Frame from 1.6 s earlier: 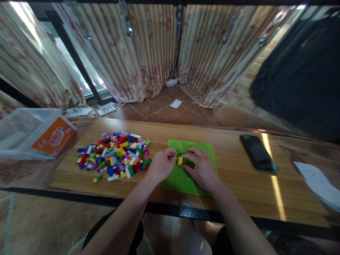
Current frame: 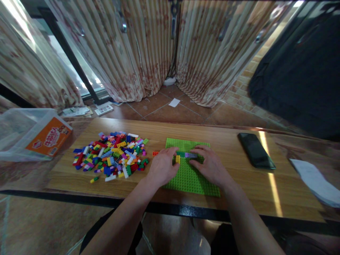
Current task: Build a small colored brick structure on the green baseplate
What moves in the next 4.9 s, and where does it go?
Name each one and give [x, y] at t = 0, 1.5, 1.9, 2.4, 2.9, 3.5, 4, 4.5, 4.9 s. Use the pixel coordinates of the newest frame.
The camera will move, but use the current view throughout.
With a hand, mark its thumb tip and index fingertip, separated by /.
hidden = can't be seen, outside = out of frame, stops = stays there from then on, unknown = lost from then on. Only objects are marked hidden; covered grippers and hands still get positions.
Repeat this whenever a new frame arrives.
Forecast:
left hand: [177, 163]/[180, 150] [176, 159]/[178, 147] stops
right hand: [191, 160]/[188, 153] [194, 157]/[191, 152] [202, 154]/[198, 151] [204, 155]/[200, 153] [202, 157]/[199, 157] [198, 157]/[197, 157] [197, 158]/[198, 156] [197, 164]/[198, 155] [197, 175]/[198, 155]

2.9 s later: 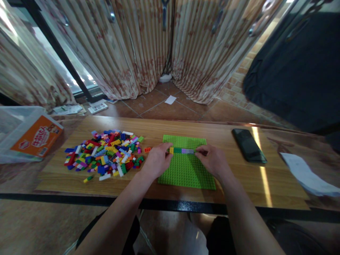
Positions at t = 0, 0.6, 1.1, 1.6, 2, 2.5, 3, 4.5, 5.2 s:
right hand: [197, 153]/[195, 153] [193, 154]/[193, 154] [192, 155]/[193, 153] [192, 161]/[193, 152] [192, 171]/[193, 152] [192, 166]/[193, 151] [194, 156]/[194, 151] [176, 151]/[178, 147] [190, 139]/[186, 141]

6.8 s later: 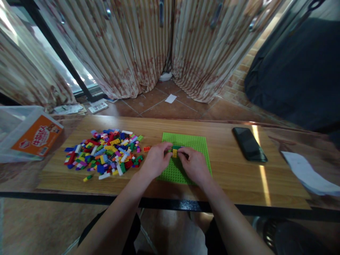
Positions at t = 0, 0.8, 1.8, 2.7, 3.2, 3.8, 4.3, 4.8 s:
left hand: [170, 154]/[174, 148] [171, 161]/[173, 152] [171, 161]/[174, 154] [166, 152]/[170, 145] [161, 149]/[165, 142] [142, 142]/[144, 137] [140, 144]/[144, 138] [142, 139]/[143, 139]
right hand: [180, 153]/[175, 154] [178, 153]/[173, 153] [177, 153]/[172, 154] [186, 150]/[183, 150] stops

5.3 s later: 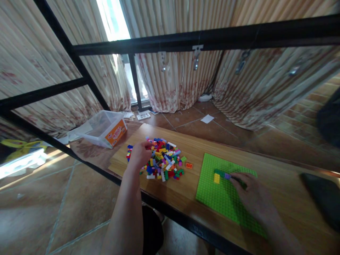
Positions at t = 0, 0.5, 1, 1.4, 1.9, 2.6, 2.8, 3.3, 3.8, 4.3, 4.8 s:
blue toy brick: hidden hidden hidden hidden hidden hidden hidden [172, 148] [218, 179] [216, 186] [216, 185]
left hand: [149, 151]/[153, 146] [166, 161]/[171, 155] [159, 150]/[163, 150] [164, 156]/[170, 156] [166, 158]/[170, 157] [163, 159]/[171, 158] [169, 160]/[171, 159] [170, 150]/[172, 154] [216, 179]/[221, 179] [210, 181]/[215, 185] [213, 183]/[216, 186]
right hand: [231, 177]/[229, 177] [230, 177]/[228, 177] [230, 177]/[228, 176] [241, 177]/[233, 174] [244, 177]/[238, 173] [242, 177]/[236, 174] [240, 178]/[235, 175] [241, 175]/[236, 173] [219, 188]/[218, 176] [218, 191]/[215, 181] [219, 191]/[217, 183]

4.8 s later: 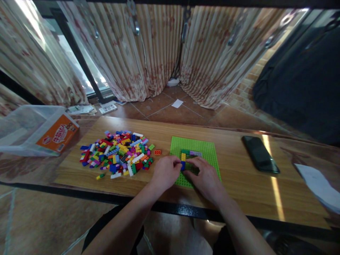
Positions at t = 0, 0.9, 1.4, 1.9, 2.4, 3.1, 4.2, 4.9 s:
left hand: [180, 164]/[183, 166] [181, 164]/[182, 165] [180, 164]/[182, 166] [180, 163]/[181, 167] [179, 162]/[180, 168] [178, 161]/[181, 166] [179, 162]/[181, 166] [178, 168]/[180, 174]
right hand: [186, 170]/[184, 163] [187, 164]/[184, 169] stops

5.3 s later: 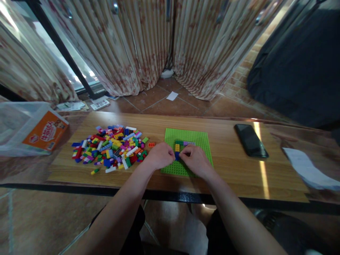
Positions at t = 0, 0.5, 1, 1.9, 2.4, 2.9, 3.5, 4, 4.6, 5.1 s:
left hand: [171, 159]/[174, 163] [172, 159]/[173, 164] [168, 148]/[170, 154] [171, 151]/[173, 157] [170, 151]/[172, 157] [169, 150]/[172, 157] [170, 150]/[173, 155] [175, 153]/[174, 155] stops
right hand: [181, 154]/[178, 158] [182, 154]/[179, 158] [187, 146]/[184, 149] [178, 150]/[179, 153] [174, 154]/[177, 144] [171, 159]/[174, 146] [172, 157]/[174, 146] [175, 158]/[177, 146] [185, 151]/[180, 142] [185, 145]/[181, 141]

